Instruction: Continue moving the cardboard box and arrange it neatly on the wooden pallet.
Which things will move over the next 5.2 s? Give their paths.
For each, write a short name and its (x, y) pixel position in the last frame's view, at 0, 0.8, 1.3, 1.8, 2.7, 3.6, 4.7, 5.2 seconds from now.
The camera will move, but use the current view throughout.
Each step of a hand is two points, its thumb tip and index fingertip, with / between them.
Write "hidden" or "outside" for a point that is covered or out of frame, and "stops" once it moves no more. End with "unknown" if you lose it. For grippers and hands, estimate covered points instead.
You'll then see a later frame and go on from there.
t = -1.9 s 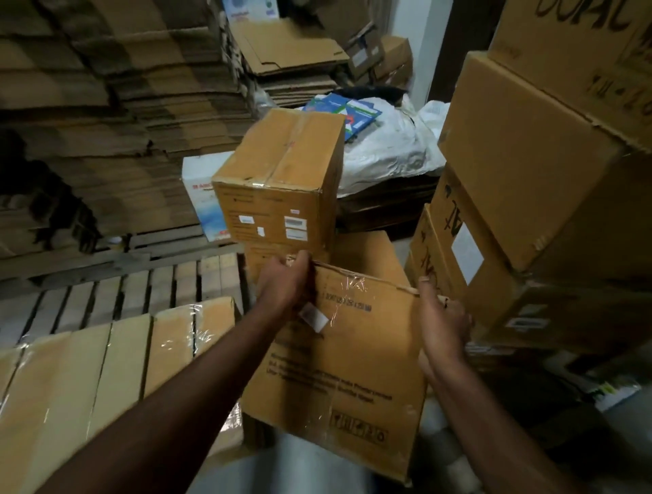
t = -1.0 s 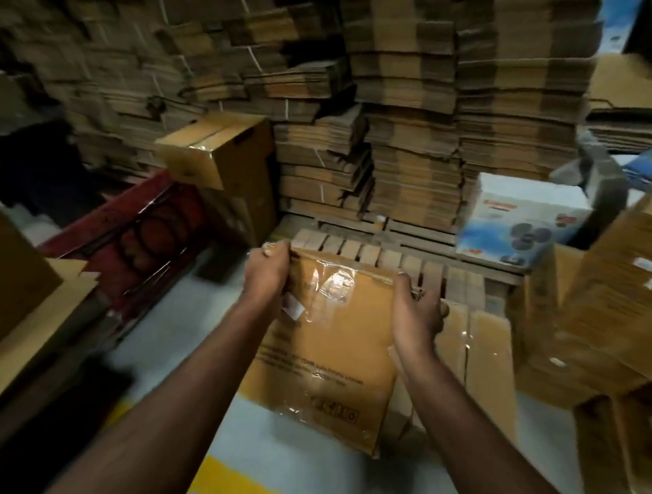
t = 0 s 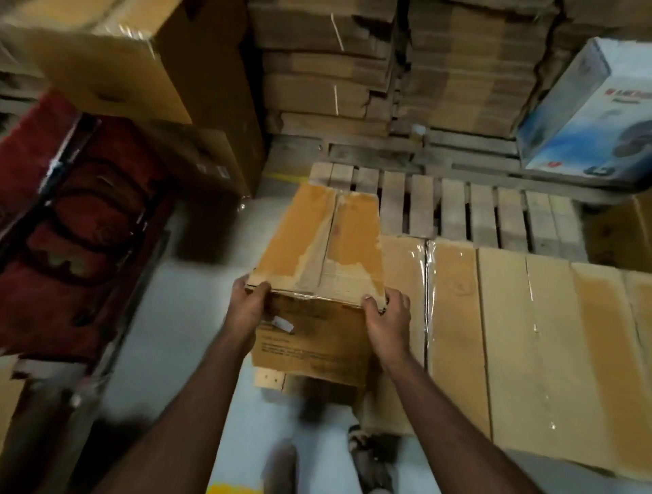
brown carton with clear tape and torn top: (318, 280) (319, 302) (320, 305) (322, 310) (324, 310) (324, 306) (337, 283) (337, 283)
left hand: (264, 285)/(259, 279) (262, 391)/(258, 375) (264, 397)/(259, 379) (262, 403)/(259, 385) (265, 402)/(262, 386) (287, 404)/(272, 374) outside/(487, 451) unknown
right hand: (365, 296)/(377, 289) (334, 406)/(352, 394) (337, 409)/(355, 402) (338, 423)/(357, 416) (340, 427)/(357, 414) (349, 422)/(357, 403) outside unknown

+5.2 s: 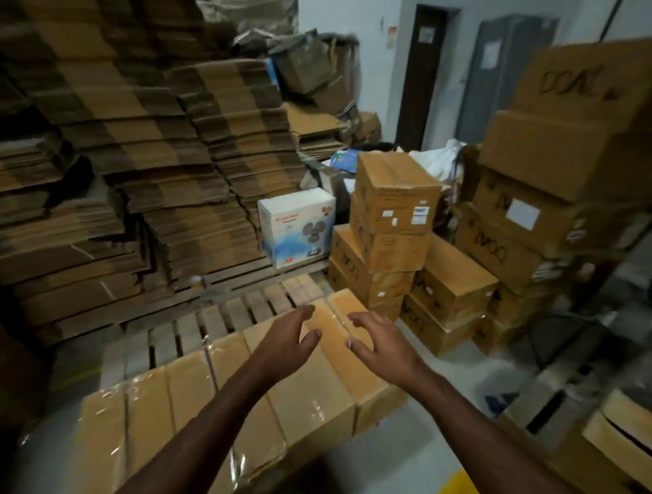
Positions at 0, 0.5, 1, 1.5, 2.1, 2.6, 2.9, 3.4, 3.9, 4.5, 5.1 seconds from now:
brown carton with white barcode labels: (397, 191) (397, 191) (397, 191) (397, 191) (390, 188) (394, 187) (392, 183) (345, 178) (304, 219) (297, 250) (304, 262)
left hand: (319, 331)/(313, 308) (475, 300)/(469, 283) (452, 252)/(452, 244) (423, 208)/(425, 203) (382, 179)/(370, 189) (386, 174)/(380, 185) (378, 161)/(376, 168) (330, 145)/(320, 152) (285, 193)/(276, 202) (284, 250)/(280, 253) (300, 283)/(294, 285)
right hand: (347, 339)/(348, 316) (503, 304)/(498, 286) (477, 244)/(472, 234) (452, 209)/(450, 199) (432, 179)/(431, 188) (429, 180)/(430, 187) (428, 166)/(430, 171) (385, 159)/(389, 169) (333, 195)/(334, 200) (322, 240)/(323, 241) (335, 270)/(336, 269)

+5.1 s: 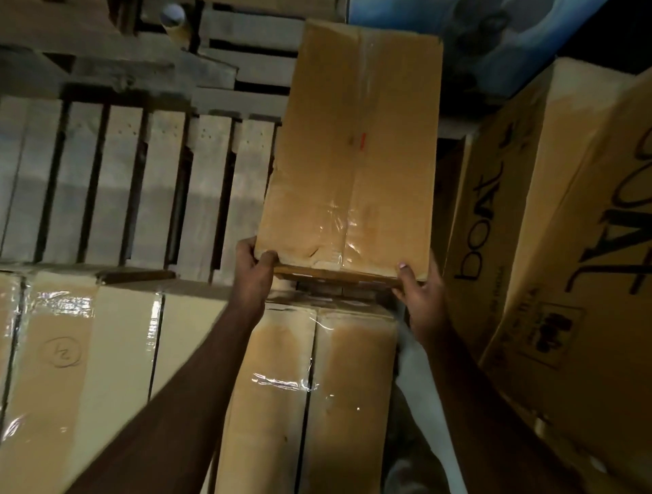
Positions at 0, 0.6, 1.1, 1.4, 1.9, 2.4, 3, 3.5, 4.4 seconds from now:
brown carton with white barcode labels: (354, 158) (343, 178) (343, 180) (340, 180) (341, 179) (340, 186) stops
brown carton with yellowish tape: (591, 265) (591, 265) (591, 265) (591, 265) (591, 265) (591, 265) (591, 265) outside (630, 214)
left hand: (274, 254)/(263, 242) (266, 294)/(256, 286) (264, 298)/(255, 292) (263, 300)/(252, 294) (270, 301)/(252, 287) (238, 424)/(217, 352) unknown
right hand: (401, 267)/(414, 249) (383, 301)/(399, 281) (365, 313)/(399, 282) (365, 313)/(400, 282) (365, 312)/(408, 277) (338, 417)/(384, 352) unknown

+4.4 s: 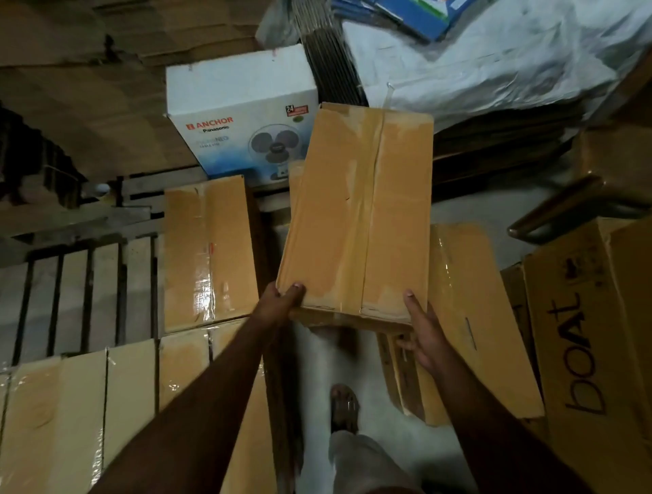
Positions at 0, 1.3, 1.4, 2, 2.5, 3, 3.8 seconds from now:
brown carton with yellowish tape: (359, 216) (87, 235) (80, 234) (103, 239) (135, 253) (145, 260) (147, 262)
left hand: (301, 284)/(294, 287) outside outside outside (48, 314)/(43, 307) (72, 336)/(63, 338) (98, 347)/(64, 346)
right hand: (406, 291)/(414, 292) (33, 275)/(63, 260) (49, 266)/(73, 252) (99, 276)/(118, 260) (122, 293)/(149, 275) (144, 320)/(163, 311) (139, 343)/(159, 326)

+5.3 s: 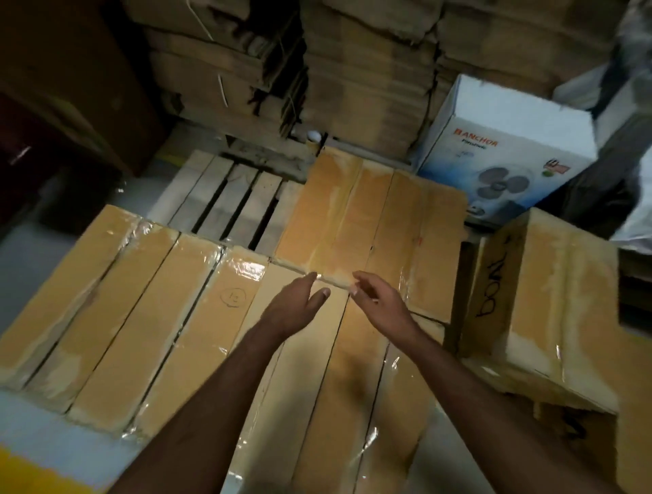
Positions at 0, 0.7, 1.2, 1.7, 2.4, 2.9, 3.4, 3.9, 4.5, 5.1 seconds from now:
brown carton with yellowish tape and pale patches: (545, 311) (545, 311) (624, 313) (580, 305) (575, 312) (626, 330) outside outside outside (72, 228)
left hand: (327, 289)/(314, 272) (459, 356)/(445, 337) (561, 348)/(555, 351) (523, 353)/(508, 343) (508, 347)/(493, 329) (576, 319)/(557, 307) outside/(629, 400) outside (164, 480)/(156, 415) outside
right hand: (352, 289)/(354, 273) (492, 384)/(480, 361) outside (597, 391)/(616, 387) (598, 393)/(589, 391) outside outside outside outside (164, 219)/(192, 217)

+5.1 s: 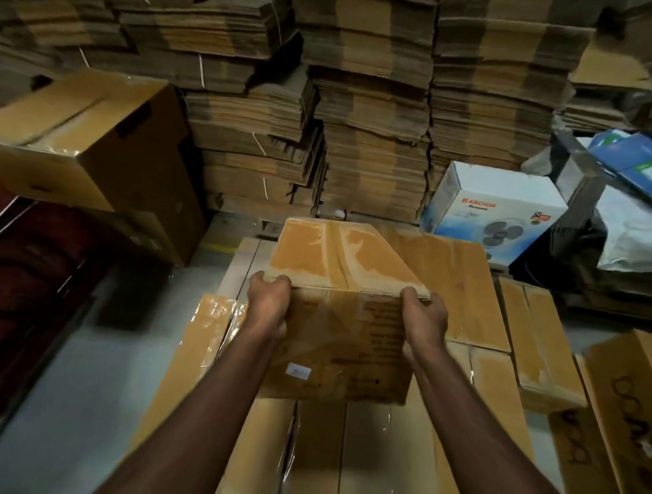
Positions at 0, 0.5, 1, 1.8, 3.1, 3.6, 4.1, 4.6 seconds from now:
brown carton with yellowish tape and pale patches: (339, 306) (316, 248) (315, 243) (318, 266) (322, 269) (322, 269) (322, 263) (322, 263)
left hand: (283, 279)/(277, 272) (273, 231)/(264, 226) (279, 248)/(273, 239) (284, 295)/(279, 283) (299, 309)/(292, 296) (303, 315)/(293, 297) (298, 316)/(292, 300) (313, 375)/(313, 347)
right hand: (407, 291)/(413, 288) (361, 240)/(366, 238) (344, 256)/(351, 256) (344, 298)/(353, 300) (325, 316)/(340, 311) (326, 317)/(338, 311) (314, 323)/(323, 308) (352, 381)/(360, 351)

